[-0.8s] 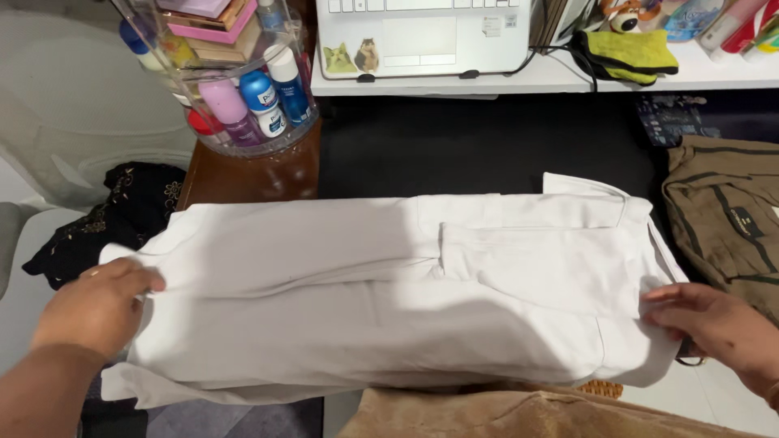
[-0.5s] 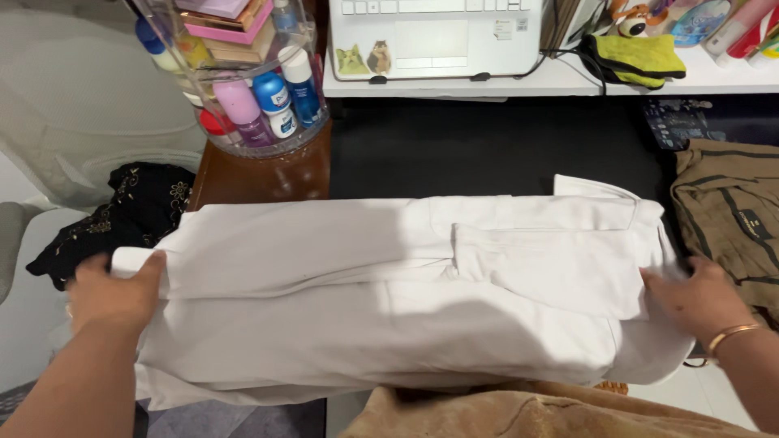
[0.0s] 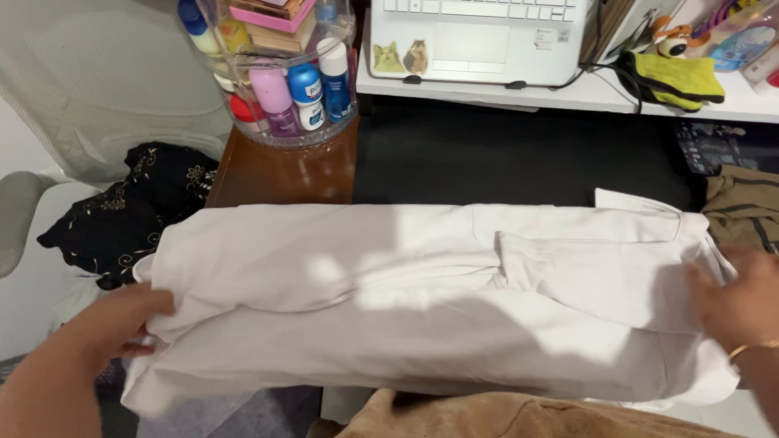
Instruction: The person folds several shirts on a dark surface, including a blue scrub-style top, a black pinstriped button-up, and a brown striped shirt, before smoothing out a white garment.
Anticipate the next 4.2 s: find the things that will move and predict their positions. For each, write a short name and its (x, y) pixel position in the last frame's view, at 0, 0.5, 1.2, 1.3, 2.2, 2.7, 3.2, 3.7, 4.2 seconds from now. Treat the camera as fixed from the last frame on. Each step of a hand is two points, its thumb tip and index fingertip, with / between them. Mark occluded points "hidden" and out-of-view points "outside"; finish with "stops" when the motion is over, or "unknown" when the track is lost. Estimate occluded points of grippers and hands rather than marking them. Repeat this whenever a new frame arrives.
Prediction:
white shirt: (432, 302) (445, 300) (442, 290) (444, 292) (456, 289) (462, 290) (449, 294) (434, 296) (437, 295)
left hand: (171, 293)/(171, 297) (179, 348)/(160, 302) (228, 307)/(220, 297) (230, 304)/(217, 286) (255, 244)/(258, 222) (171, 288)/(163, 273) (163, 260)/(148, 304) (63, 253)/(84, 243) (152, 283)/(166, 298)
right hand: (682, 270)/(714, 260) (602, 326)/(650, 262) (598, 312)/(644, 265) (597, 310)/(643, 264) (617, 279)/(653, 234) (655, 259)/(657, 261) (629, 272)/(635, 278) (630, 257)/(638, 266) (627, 246)/(635, 257)

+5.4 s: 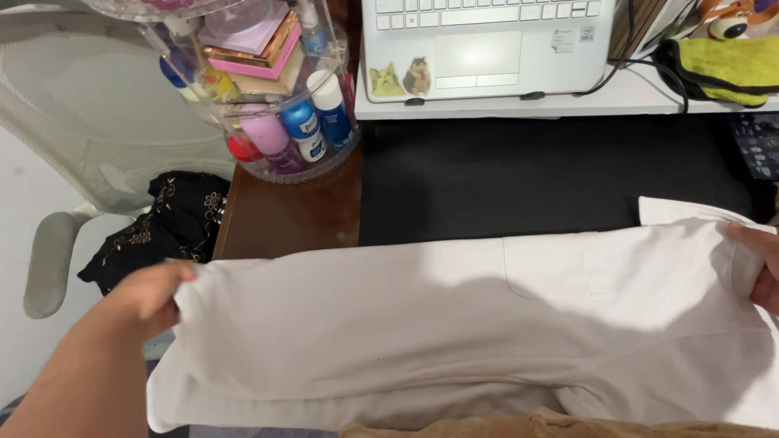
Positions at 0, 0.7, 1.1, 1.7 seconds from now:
white shirt: (469, 326) (463, 318) (462, 294) (473, 296)
left hand: (193, 272)/(206, 276) (180, 223)/(187, 232) (190, 182)/(183, 201) (215, 265)/(195, 269)
right hand: (721, 222)/(727, 241) (743, 232)/(743, 249) (727, 198)/(731, 213) (695, 327)/(707, 318)

